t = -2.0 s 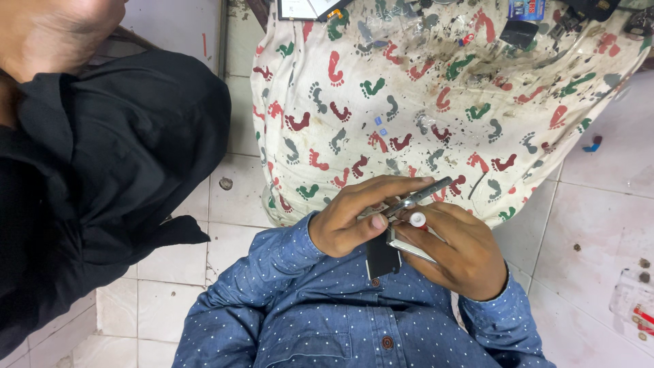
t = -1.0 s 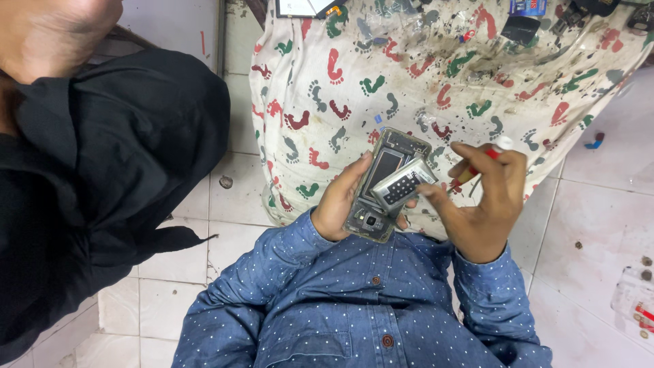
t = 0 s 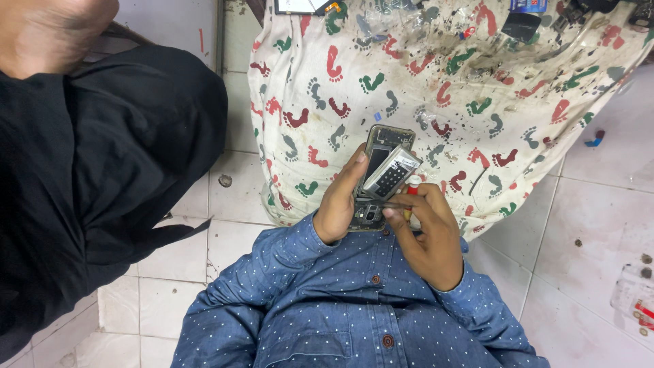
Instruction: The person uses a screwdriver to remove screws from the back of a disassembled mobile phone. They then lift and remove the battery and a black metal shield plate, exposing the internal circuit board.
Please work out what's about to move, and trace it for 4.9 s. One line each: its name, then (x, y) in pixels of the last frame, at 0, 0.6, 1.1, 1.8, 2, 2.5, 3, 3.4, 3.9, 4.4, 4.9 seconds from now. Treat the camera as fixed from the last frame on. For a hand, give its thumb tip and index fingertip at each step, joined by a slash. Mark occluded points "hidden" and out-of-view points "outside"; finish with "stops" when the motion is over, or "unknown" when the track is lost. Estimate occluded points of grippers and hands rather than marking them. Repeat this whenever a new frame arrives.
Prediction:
opened mobile phone: (380, 178) (383, 179) (366, 163) (365, 163) (367, 165) (373, 169) (373, 168) (375, 164) (385, 171) (375, 165) (364, 159)
silver phone battery: (390, 172) (394, 175) (376, 149) (373, 152) (379, 145) (387, 156) (388, 156) (392, 157) (407, 167) (406, 159) (394, 146)
black shield plate: (378, 208) (386, 198) (369, 176) (372, 180) (370, 173) (374, 182) (378, 182) (381, 182) (379, 189) (376, 177) (365, 170)
red and yellow screwdriver: (410, 199) (410, 206) (431, 220) (405, 199) (397, 192) (394, 180) (404, 196) (403, 209) (406, 190) (421, 207) (480, 183)
left hand: (360, 154)/(392, 146) (363, 156)/(398, 147) (339, 138)/(384, 147) (337, 143)/(378, 146) (341, 142)/(376, 139) (356, 150)/(384, 133) (351, 151)/(384, 131) (351, 153)/(382, 128) (369, 160)/(399, 137) (349, 140)/(395, 153) (333, 134)/(377, 138)
right hand: (389, 213)/(392, 202) (391, 213)/(390, 201) (424, 227)/(458, 222) (396, 219)/(386, 201) (372, 219)/(373, 188) (367, 227)/(375, 198) (366, 227)/(375, 195) (366, 225)/(373, 197) (371, 227)/(382, 199) (391, 245)/(397, 226) (430, 204)/(441, 178)

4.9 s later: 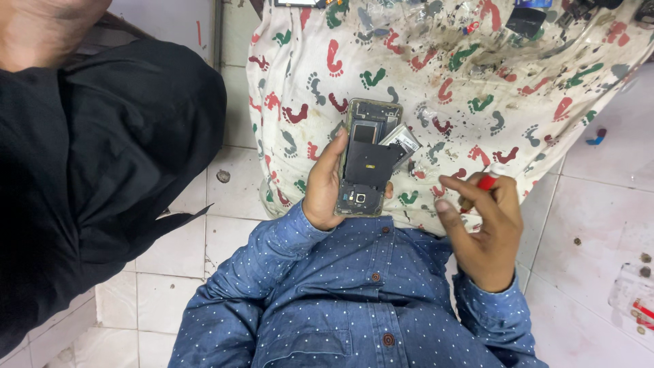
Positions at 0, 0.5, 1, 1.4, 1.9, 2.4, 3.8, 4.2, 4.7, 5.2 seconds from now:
opened mobile phone: (368, 157) (379, 166) (372, 159) (375, 162) (374, 162) (374, 162) (375, 159) (371, 159) (375, 162) (379, 164)
silver phone battery: (399, 144) (398, 155) (387, 140) (389, 141) (389, 141) (388, 141) (391, 139) (386, 136) (389, 141) (393, 143)
black shield plate: (369, 169) (381, 183) (374, 170) (378, 172) (379, 172) (377, 171) (379, 170) (376, 167) (379, 171) (383, 172)
red and yellow screwdriver: (484, 184) (432, 186) (451, 195) (421, 211) (418, 217) (415, 217) (392, 246) (394, 229) (402, 249) (399, 243)
left hand: (338, 131)/(382, 137) (348, 144)/(390, 142) (342, 134)/(388, 143) (346, 136)/(387, 148) (345, 136)/(388, 151) (346, 137)/(388, 146) (350, 134)/(394, 146) (343, 133)/(387, 148) (347, 136)/(394, 154) (354, 134)/(400, 154)
right hand: (434, 204)/(446, 177) (390, 211)/(405, 188) (423, 202)/(420, 173) (400, 204)/(465, 206) (400, 210)/(461, 217) (395, 211)/(455, 216) (380, 253)/(417, 256) (386, 233)/(422, 249) (389, 235)/(405, 235) (388, 237)/(419, 253)

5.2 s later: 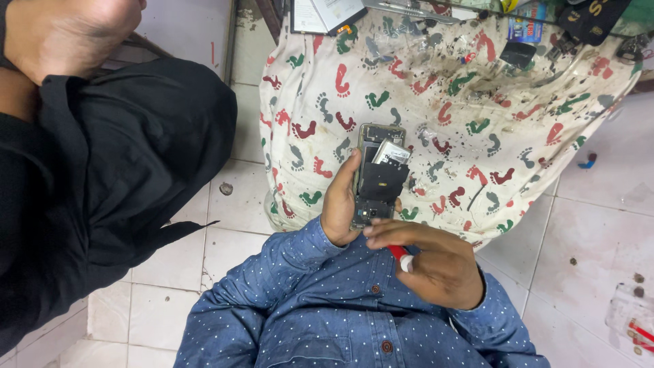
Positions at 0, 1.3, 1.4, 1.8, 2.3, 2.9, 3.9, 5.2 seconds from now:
opened mobile phone: (377, 176) (378, 173) (377, 172) (386, 179) (381, 176) (388, 185) (381, 176) (377, 175)
silver phone battery: (390, 156) (391, 157) (390, 156) (402, 164) (397, 159) (409, 171) (405, 184) (407, 189)
black shield plate: (381, 184) (384, 185) (383, 185) (384, 190) (384, 186) (385, 196) (389, 213) hidden
red and yellow screwdriver: (398, 251) (401, 200) (400, 199) (402, 190) (400, 201) (404, 195) (427, 201) (440, 178)
left hand: (354, 147)/(397, 166) (355, 150)/(387, 136) (354, 151)/(386, 138) (367, 156)/(395, 143) (346, 151)/(384, 140) (353, 163)/(391, 145) (391, 187)/(399, 145) (368, 160)/(395, 146)
right hand: (386, 245)/(416, 261) (377, 230)/(381, 200) (373, 233)/(380, 199) (371, 234)/(386, 203) (369, 240)/(378, 201) (374, 239)/(387, 205) (394, 221)/(408, 206) (428, 191)/(426, 189)

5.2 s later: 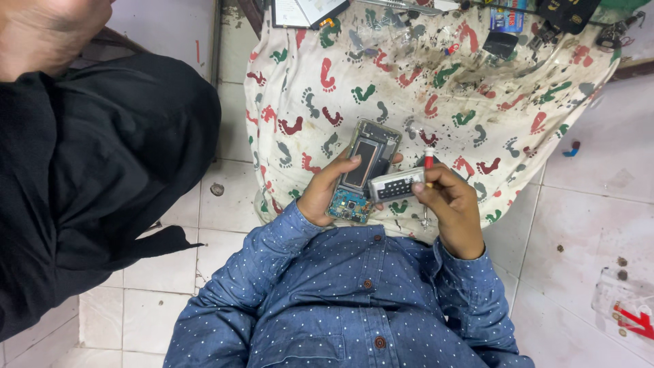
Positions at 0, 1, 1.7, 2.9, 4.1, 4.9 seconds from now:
opened mobile phone: (365, 173) (321, 150) (342, 174) (342, 164) stops
silver phone battery: (395, 185) (401, 150) (373, 155) (358, 149) (371, 162) (360, 147)
red and yellow screwdriver: (428, 174) (433, 142) (405, 141) (419, 157) stops
long thin metal tool: (404, 6) (404, 6) (404, 6) outside (510, 250) (423, 1)
left hand: (355, 158)/(382, 143) (313, 136)/(335, 117) (360, 166)/(363, 160) (349, 156)/(356, 153) (363, 168)/(366, 159) (352, 155)/(359, 146)
right hand: (416, 186)/(414, 185) (412, 148)/(420, 146) (391, 153)/(392, 150) (434, 14)/(429, 8) (461, 185)/(495, 197) (444, 14)/outside

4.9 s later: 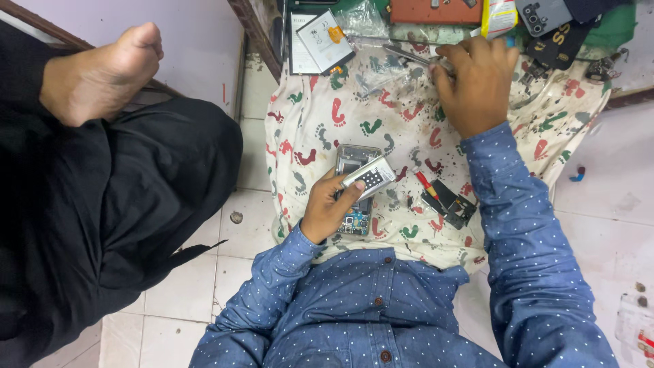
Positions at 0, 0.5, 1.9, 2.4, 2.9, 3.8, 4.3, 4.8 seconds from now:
opened mobile phone: (356, 192) (356, 192) (356, 192) (373, 171) (385, 181) (344, 169) (341, 174) (360, 184)
silver phone battery: (368, 178) (364, 163) (365, 191) (228, 133) hidden hidden hidden hidden
red and yellow screwdriver: (428, 187) (428, 187) (428, 187) (428, 187) (428, 187) (428, 187) (423, 183) (452, 196)
left hand: (361, 185)/(367, 177) (354, 175)/(361, 177) (357, 181)/(362, 190) (215, 144)/(230, 130) outside (307, 152)/(358, 142) (310, 161)/(348, 148) (325, 169)/(379, 170)
right hand: (436, 69)/(443, 56) (363, 169)/(358, 158) (384, 164)/(379, 181) (399, 189)/(399, 160) (408, 200)/(409, 172) (399, 209)/(396, 183) (421, 194)/(429, 177) (442, 202)/(494, 188)

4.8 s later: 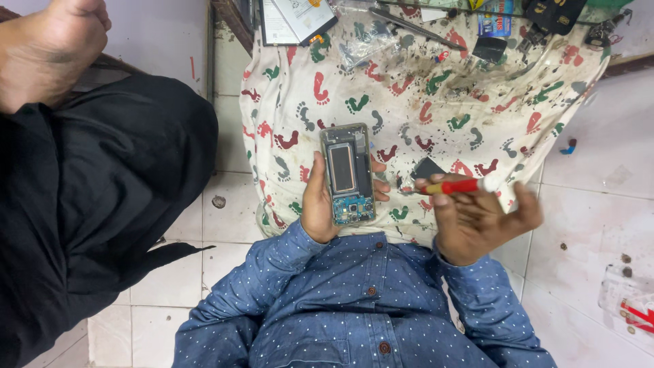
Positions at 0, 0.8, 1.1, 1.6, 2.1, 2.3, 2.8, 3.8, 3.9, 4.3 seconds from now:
opened mobile phone: (348, 175) (360, 186) (360, 186) (361, 186) (365, 190) stops
red and yellow screwdriver: (452, 187) (418, 198) (419, 196) (414, 199) (407, 214) (406, 221) (418, 220) (416, 207) (414, 198) (404, 207)
left hand: (312, 153)/(371, 152) (327, 161)/(389, 175) (330, 161)/(388, 177) (330, 160)/(388, 176) (335, 167)/(387, 177) (334, 167)/(391, 188) (338, 164)/(399, 188) (335, 167)/(386, 184) (335, 165)/(390, 187) (334, 166)/(384, 183)
right hand: (439, 188)/(497, 174) (409, 194)/(449, 202) (409, 191)/(452, 197) (404, 188)/(447, 196) (387, 212)/(438, 226) (402, 225)/(414, 196) (412, 219)/(444, 213) (402, 198)/(439, 189) (398, 199)/(442, 189) (399, 203)/(419, 192)

